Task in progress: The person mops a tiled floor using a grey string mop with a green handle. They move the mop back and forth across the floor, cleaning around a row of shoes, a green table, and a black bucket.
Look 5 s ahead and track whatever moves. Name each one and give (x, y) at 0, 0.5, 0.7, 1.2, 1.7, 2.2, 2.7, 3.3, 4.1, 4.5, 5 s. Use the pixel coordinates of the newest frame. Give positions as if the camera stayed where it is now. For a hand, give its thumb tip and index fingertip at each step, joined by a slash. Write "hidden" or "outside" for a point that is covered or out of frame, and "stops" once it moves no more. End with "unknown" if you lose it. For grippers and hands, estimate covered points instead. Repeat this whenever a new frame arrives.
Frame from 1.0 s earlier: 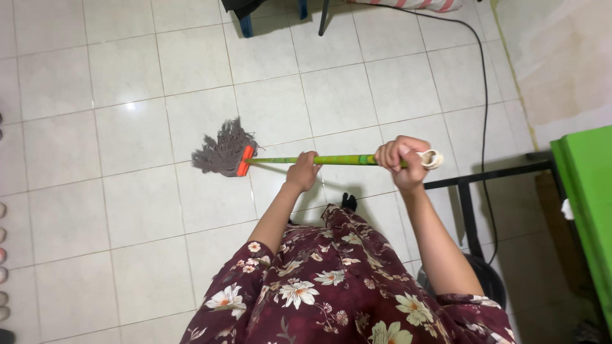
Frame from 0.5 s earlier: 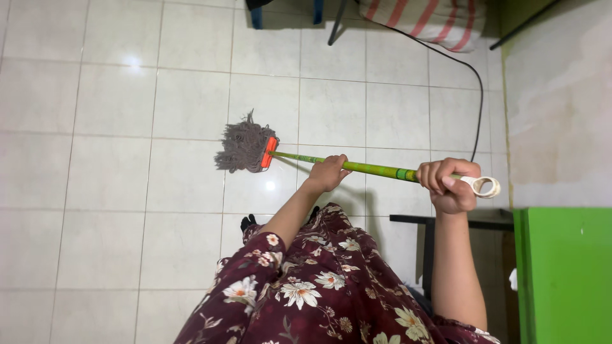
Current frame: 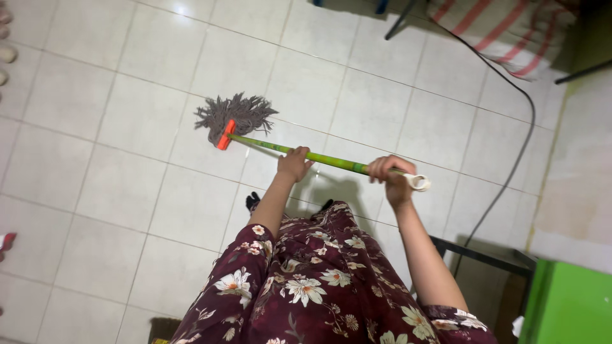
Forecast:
grey string mop with green handle: (282, 149) (194, 125) (183, 124) (203, 142) (310, 181) (339, 187) (279, 158) (193, 106) (283, 131) (399, 194) (441, 222)
left hand: (312, 163)/(307, 153) (232, 140)/(227, 126) (225, 142)/(221, 128) (248, 158)/(247, 146) (356, 187)/(350, 177) (377, 198)/(370, 189) (315, 171)/(310, 163) (234, 124)/(230, 115) (310, 160)/(310, 152) (409, 228)/(411, 219) (437, 270)/(447, 264)
right hand: (391, 169)/(387, 179) (254, 141)/(249, 145) (238, 143)/(233, 148) (273, 164)/(271, 173) (454, 188)/(444, 204) (523, 229)/(481, 228) (410, 182)/(383, 188) (275, 99)/(262, 113) (373, 180)/(356, 192) (513, 331)/(476, 319) outside

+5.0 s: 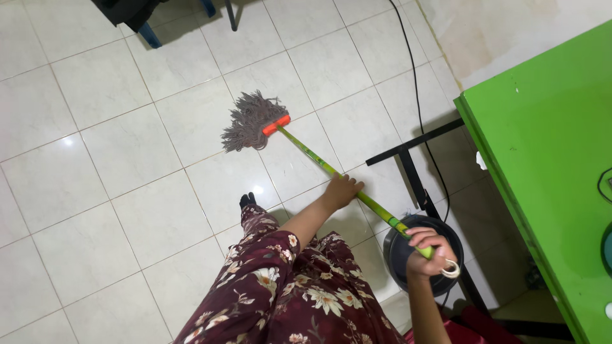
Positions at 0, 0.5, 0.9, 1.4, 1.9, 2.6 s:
grey string mop with green handle: (320, 162) (248, 114) (201, 83) (216, 109) (277, 202) outside
left hand: (356, 196)/(359, 186) (281, 156)/(281, 141) (234, 129)/(235, 112) (251, 153)/(259, 141) (296, 245)/(310, 235) outside
right hand: (442, 248)/(422, 246) (320, 176)/(310, 179) (247, 134)/(244, 136) (273, 162)/(264, 170) (328, 302)/(314, 301) outside

